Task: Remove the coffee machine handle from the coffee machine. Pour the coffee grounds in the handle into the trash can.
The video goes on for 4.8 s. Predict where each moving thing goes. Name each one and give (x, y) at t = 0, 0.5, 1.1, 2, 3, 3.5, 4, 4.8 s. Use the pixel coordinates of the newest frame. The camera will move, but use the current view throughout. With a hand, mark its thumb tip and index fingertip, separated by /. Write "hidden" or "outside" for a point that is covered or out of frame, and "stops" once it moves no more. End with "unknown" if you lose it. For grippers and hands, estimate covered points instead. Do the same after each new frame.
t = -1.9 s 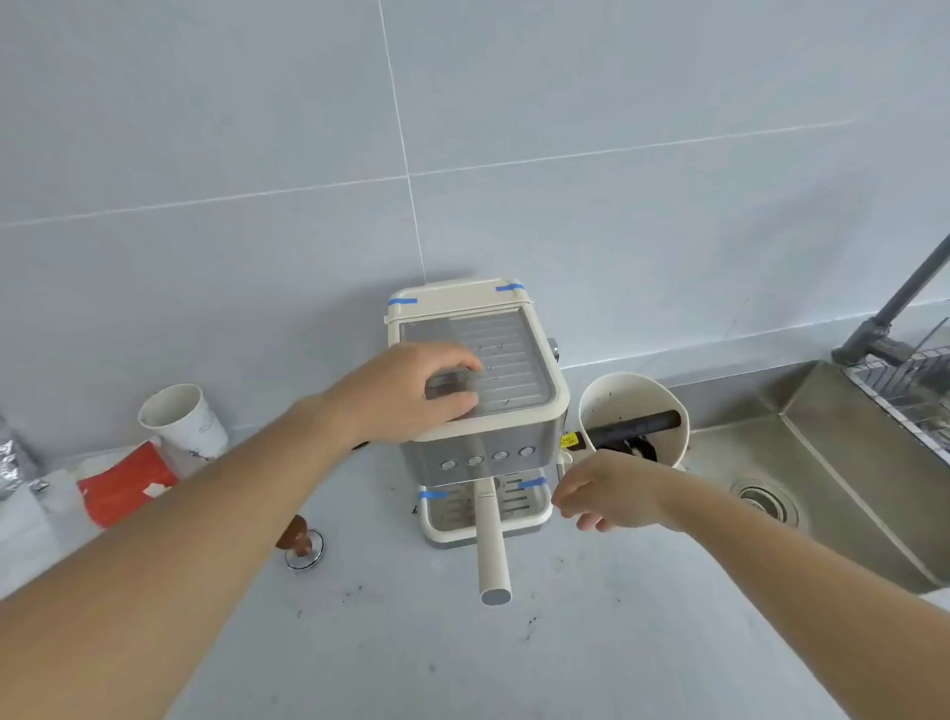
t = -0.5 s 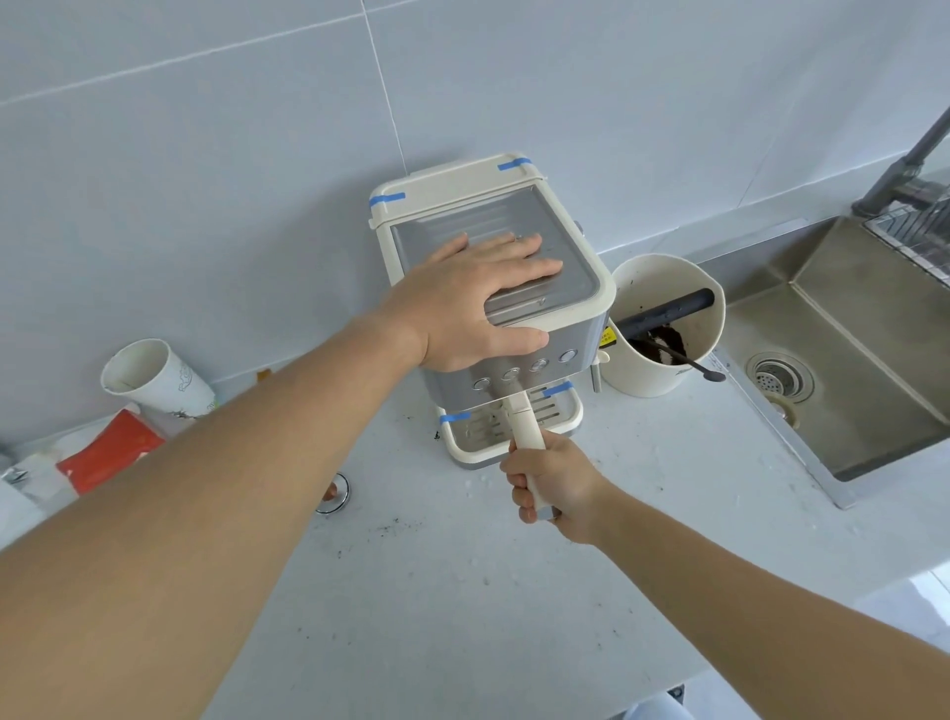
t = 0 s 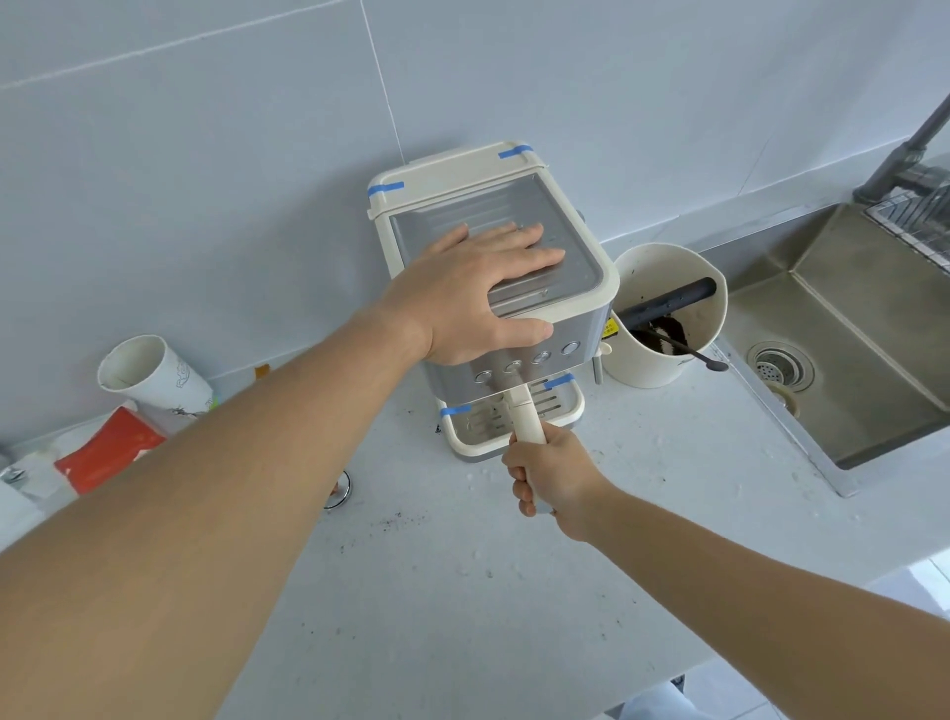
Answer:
portafilter with cream handle: (527, 430) (483, 423) (447, 425) (504, 467) (678, 490) (802, 401) (804, 300) (725, 280)
left hand: (548, 325)/(561, 248) (554, 316)/(565, 238) (550, 321)/(559, 242) (545, 320)/(556, 244) (566, 292)/(552, 243) (597, 245)/(572, 208) (607, 245)/(577, 202) (604, 237)/(571, 198)
right hand: (509, 466)/(513, 456) (456, 450)/(460, 438) (416, 414)/(430, 417) (471, 487)/(476, 500) (656, 532)/(681, 543) (783, 447)/(764, 452) (789, 349)/(759, 336) (732, 324)/(726, 306)

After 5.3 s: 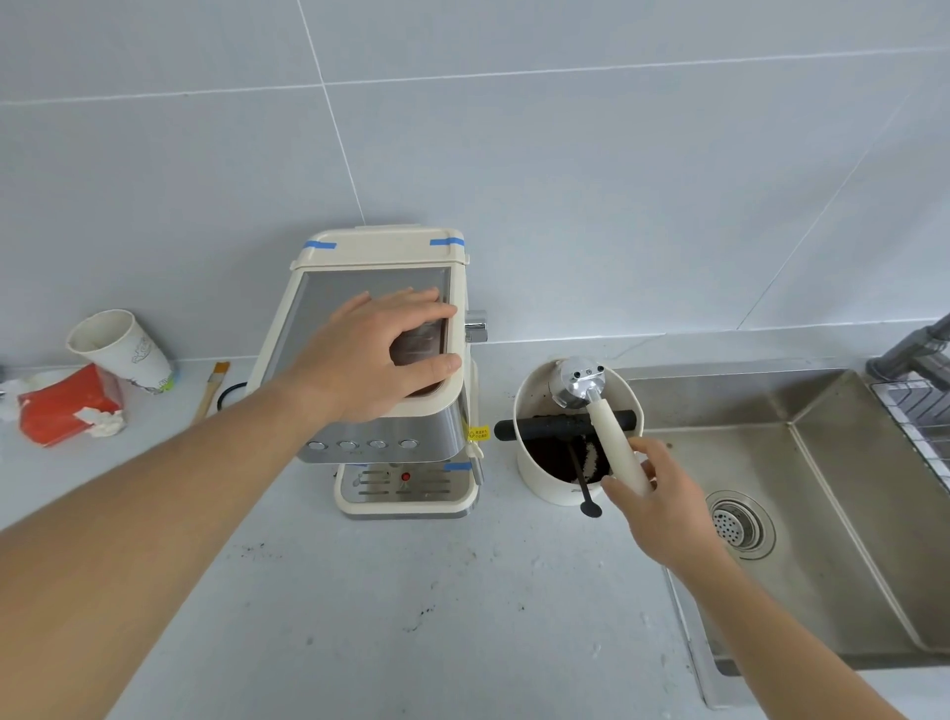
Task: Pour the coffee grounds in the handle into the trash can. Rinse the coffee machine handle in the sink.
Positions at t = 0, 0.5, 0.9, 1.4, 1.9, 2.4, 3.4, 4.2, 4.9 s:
portafilter with cream handle: (609, 430) (608, 433) (604, 431) (602, 430) (610, 431) (620, 437) (697, 453) outside outside
left hand: (452, 358)/(456, 307) (452, 358)/(454, 308) (451, 359)/(453, 307) (451, 359)/(453, 308) (449, 355)/(452, 306) (451, 361)/(453, 312) (552, 390)/(557, 396) outside outside
right hand: (609, 476)/(616, 448) (605, 477)/(615, 454) (608, 477)/(616, 460) (605, 476)/(612, 463) (608, 467)/(621, 454) (622, 472)/(603, 475) (697, 502)/(700, 518) outside outside

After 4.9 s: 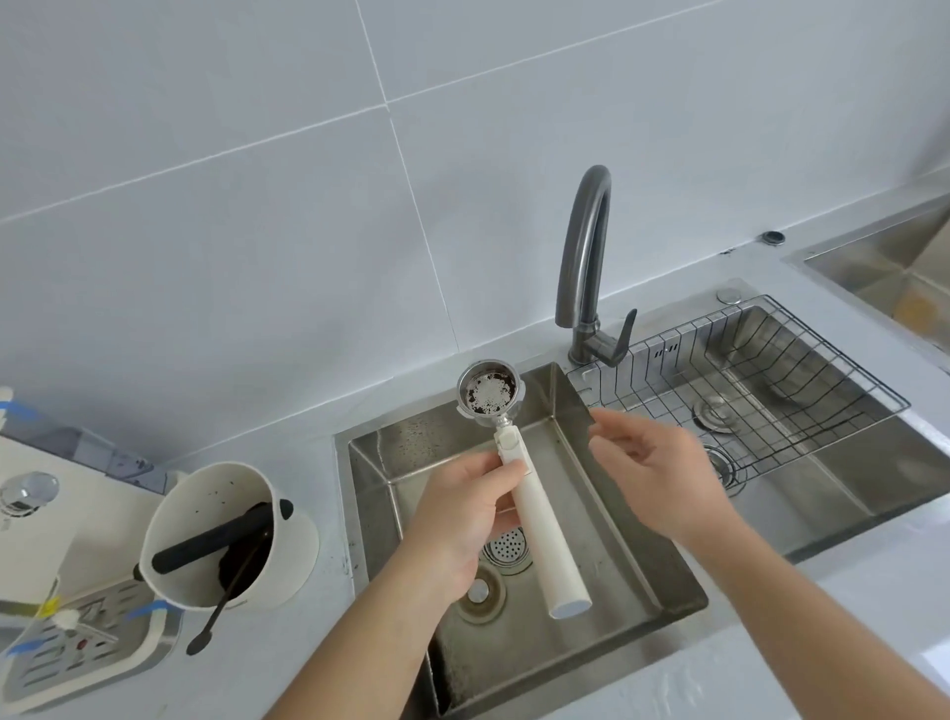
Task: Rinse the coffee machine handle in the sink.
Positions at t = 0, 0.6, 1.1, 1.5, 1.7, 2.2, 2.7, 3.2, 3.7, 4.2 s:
portafilter with cream handle: (522, 480) (542, 454) (547, 447) (557, 451) (559, 449) (559, 446) (557, 443) (561, 444) (535, 444) (543, 425)
left hand: (522, 468)/(537, 466) (543, 446)/(555, 444) (549, 442)/(561, 435) (561, 445)/(573, 439) (563, 444)/(576, 436) (562, 439)/(575, 432) (559, 440)/(576, 433) (566, 431)/(576, 444) (543, 432)/(559, 425) (549, 417)/(565, 406)
right hand: (598, 442)/(588, 414) (630, 311)/(635, 295) (633, 312)/(633, 310) (638, 317)/(639, 316) stops

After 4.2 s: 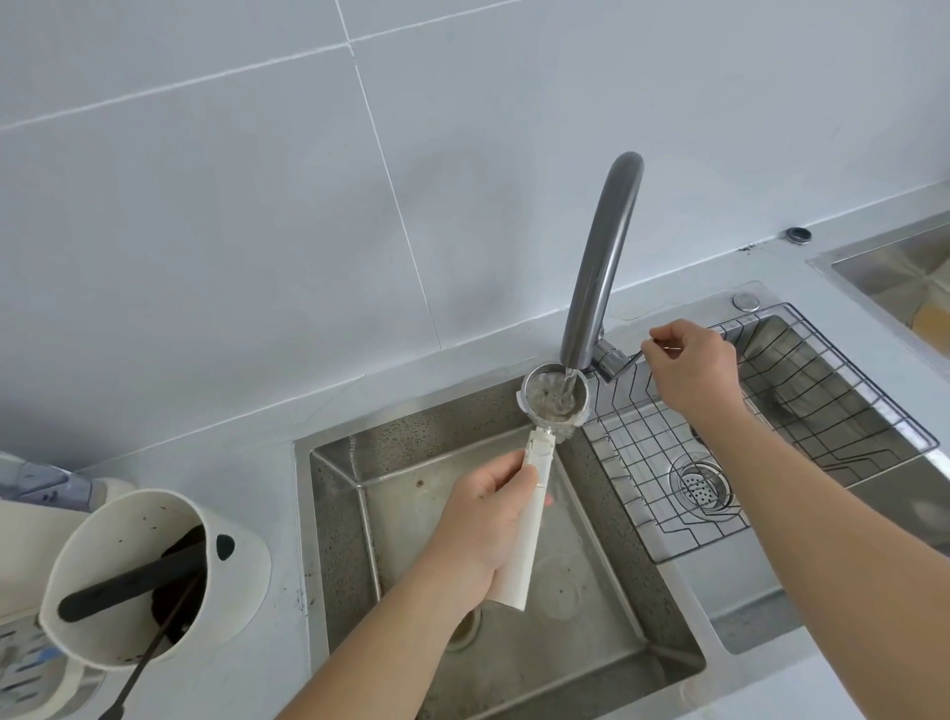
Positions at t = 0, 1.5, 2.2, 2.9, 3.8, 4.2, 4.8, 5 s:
portafilter with cream handle: (534, 478) (507, 481) (562, 488) (540, 512) (499, 478) (526, 466) (560, 490) (545, 514)
left hand: (542, 467)/(562, 456) (519, 461)/(543, 459) (565, 470)/(586, 472) (548, 485)/(557, 504) (513, 461)/(531, 463) (535, 450)/(564, 439) (559, 471)/(582, 492) (553, 491)/(567, 510)

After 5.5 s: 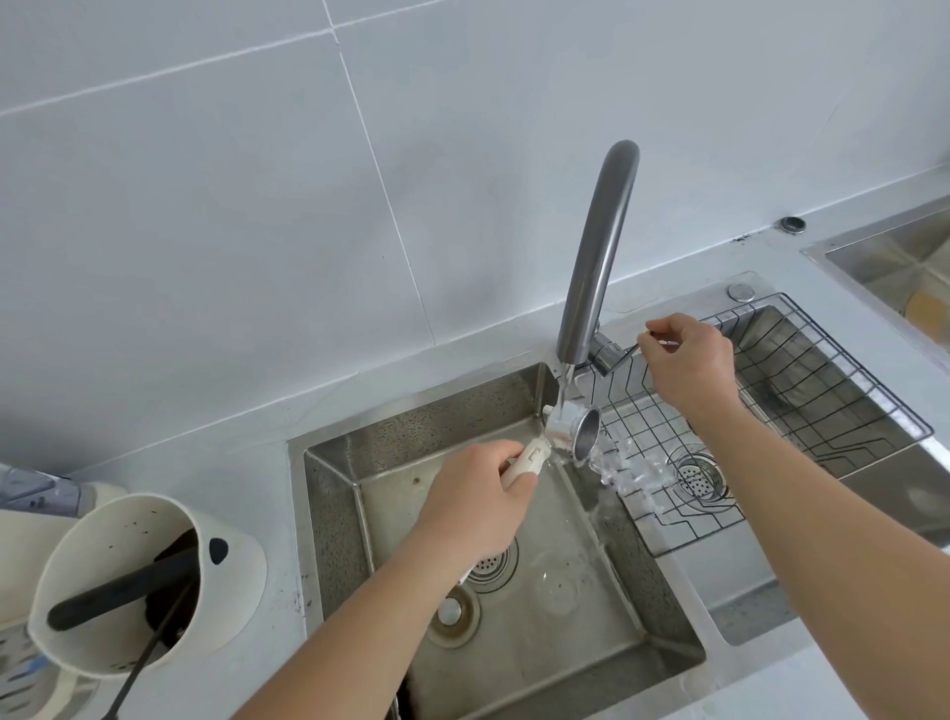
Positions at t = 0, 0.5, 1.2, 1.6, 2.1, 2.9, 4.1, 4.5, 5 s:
portafilter with cream handle: (522, 468) (546, 441) (539, 441) (546, 445) (518, 495) (501, 508) (437, 473) (452, 509) (446, 531)
left hand: (527, 468)/(532, 478) (550, 445)/(559, 448) (540, 422)/(555, 433) (550, 421)/(568, 432) (527, 467)/(548, 486) (509, 493)/(523, 480) (448, 477)/(455, 451) (454, 495)/(461, 473) (451, 515)/(461, 500)

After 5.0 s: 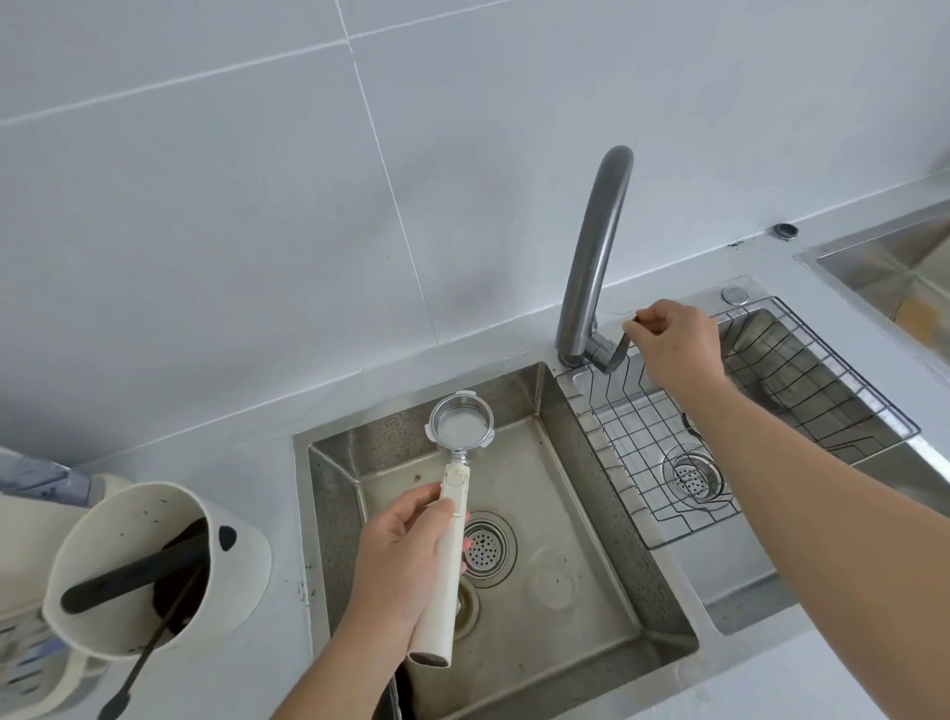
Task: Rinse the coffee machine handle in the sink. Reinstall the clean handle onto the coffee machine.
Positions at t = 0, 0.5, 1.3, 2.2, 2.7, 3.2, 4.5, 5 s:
portafilter with cream handle: (448, 520) (423, 571) (388, 563) outside outside outside outside outside
left hand: (453, 504)/(463, 489) (429, 543)/(441, 534) (379, 526)/(388, 518) outside/(50, 692) outside outside outside outside
right hand: (631, 321)/(636, 322) (634, 355)/(633, 339) (402, 617)/(406, 609) outside outside outside outside outside

